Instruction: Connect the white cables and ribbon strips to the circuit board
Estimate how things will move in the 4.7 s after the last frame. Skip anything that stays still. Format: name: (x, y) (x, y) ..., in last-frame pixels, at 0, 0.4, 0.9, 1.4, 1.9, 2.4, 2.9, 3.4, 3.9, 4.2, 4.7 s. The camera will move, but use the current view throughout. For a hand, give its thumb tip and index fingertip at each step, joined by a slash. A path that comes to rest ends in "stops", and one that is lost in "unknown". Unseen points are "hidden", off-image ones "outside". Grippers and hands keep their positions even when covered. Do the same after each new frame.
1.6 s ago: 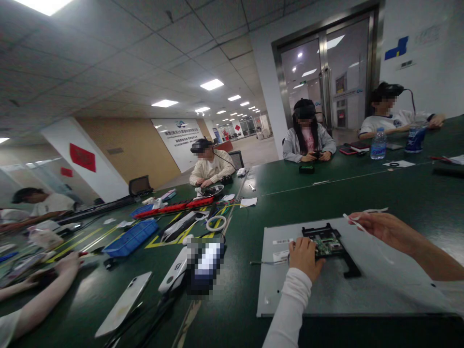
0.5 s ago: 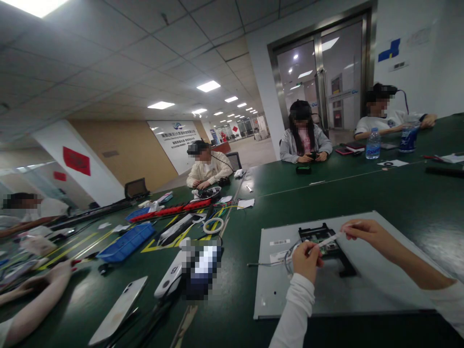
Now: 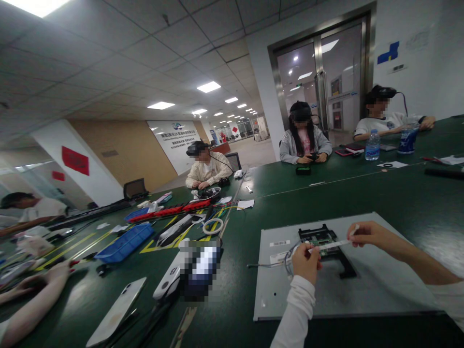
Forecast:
long white ribbon strip: (334, 245) (345, 256) (351, 258) (353, 260) (354, 260) (358, 260) (361, 261) (362, 262) (349, 263) stops
left hand: (317, 248)/(317, 252) (326, 260)/(327, 263) (328, 267)/(332, 264) (331, 276)/(337, 271) (343, 285)/(342, 269) (354, 288)/(348, 261) (364, 284)/(354, 263) (372, 292)/(356, 263) (355, 293)/(345, 263) (340, 292)/(333, 269) (325, 284)/(320, 277)
right hand: (351, 240)/(350, 241) (363, 253)/(361, 251) (368, 255)/(362, 254) (368, 255)/(367, 254) (367, 257)/(365, 255) (367, 257)/(363, 256) (367, 258)/(363, 257) (371, 259)/(363, 259) (379, 284)/(362, 265) (381, 282)/(363, 265) (380, 276)/(367, 267)

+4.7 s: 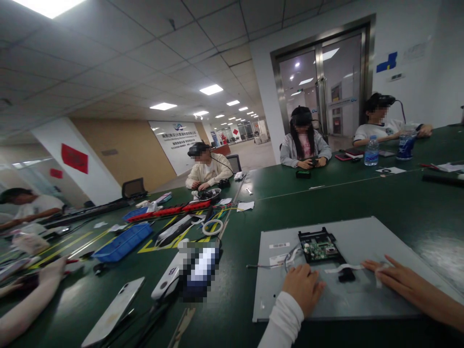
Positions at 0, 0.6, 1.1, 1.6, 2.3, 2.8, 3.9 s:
white ribbon strip: hidden (308, 223) (305, 227) (299, 228) (300, 234) stops
left hand: (325, 286)/(320, 279) (298, 219)/(305, 225) (297, 227)/(297, 233) (292, 230)/(293, 233) (294, 240)/(294, 244) stops
right hand: (379, 278)/(366, 270) (314, 217)/(314, 221) (303, 231)/(306, 234) (306, 223)/(307, 226) (306, 228)/(305, 230) (305, 228)/(305, 228) (307, 233)/(306, 230)

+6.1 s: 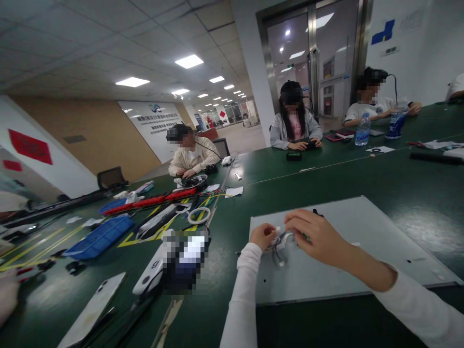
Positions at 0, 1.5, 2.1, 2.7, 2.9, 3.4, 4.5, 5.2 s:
right hand: (300, 236)/(290, 236) (297, 233)/(300, 240) (300, 224)/(304, 229) (297, 226)/(296, 229) (294, 230)/(293, 231) (292, 236)/(295, 242) (293, 239)/(283, 235) (291, 246)/(283, 246)

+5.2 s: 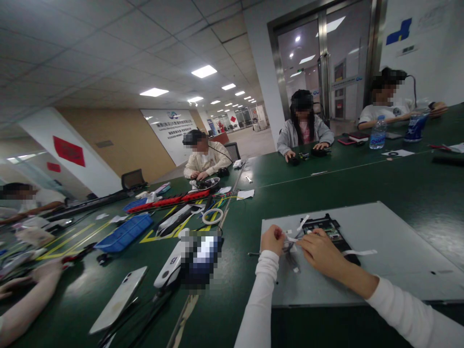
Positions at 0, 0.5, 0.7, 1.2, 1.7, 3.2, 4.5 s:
gray metal display panel: (354, 259) (354, 259) (354, 259) (354, 259) (354, 259) (354, 259) (360, 269)
left hand: (282, 236)/(283, 234) (282, 237)/(283, 235) (282, 236)/(284, 236) (280, 236)/(281, 233) (290, 239)/(289, 236) (305, 256)/(284, 229) (305, 261)/(290, 234)
right hand: (304, 247)/(296, 247) (304, 245)/(299, 248) (304, 247)/(301, 252) (304, 251)/(301, 253) (307, 256)/(296, 251) (340, 234)/(332, 221) (387, 300)/(361, 247)

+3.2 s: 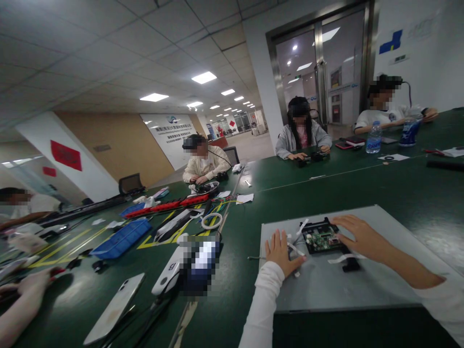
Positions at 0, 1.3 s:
gray metal display panel: (352, 265) (359, 272)
right hand: (339, 237)/(331, 224) (388, 303)/(361, 251)

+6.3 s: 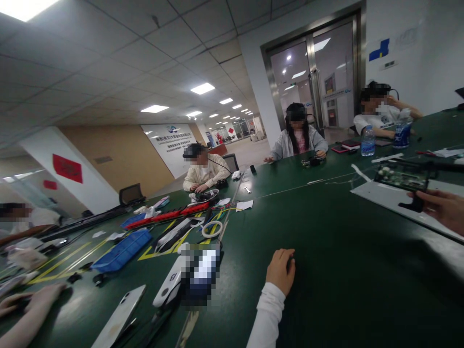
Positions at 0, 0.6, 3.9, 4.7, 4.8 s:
gray metal display panel: (420, 206) (420, 206) (344, 240) (332, 276) (332, 276)
green circuit board in black bracket with cables: (401, 179) (313, 251) (296, 239) (304, 248) (303, 247)
long white ribbon strip: hidden (445, 215) (445, 215) (337, 269) (336, 267)
white ribbon strip: (360, 173) (294, 238) hidden (283, 232) (282, 232)
left hand: (293, 261)/(296, 251) (284, 261)/(287, 247) (298, 263)/(294, 248) (296, 262)/(291, 250) (295, 263)/(291, 251)
right hand: (426, 197)/(417, 198) (334, 259)/(331, 256) (367, 235)/(371, 219) (338, 268)/(341, 269) (338, 265)/(341, 268)

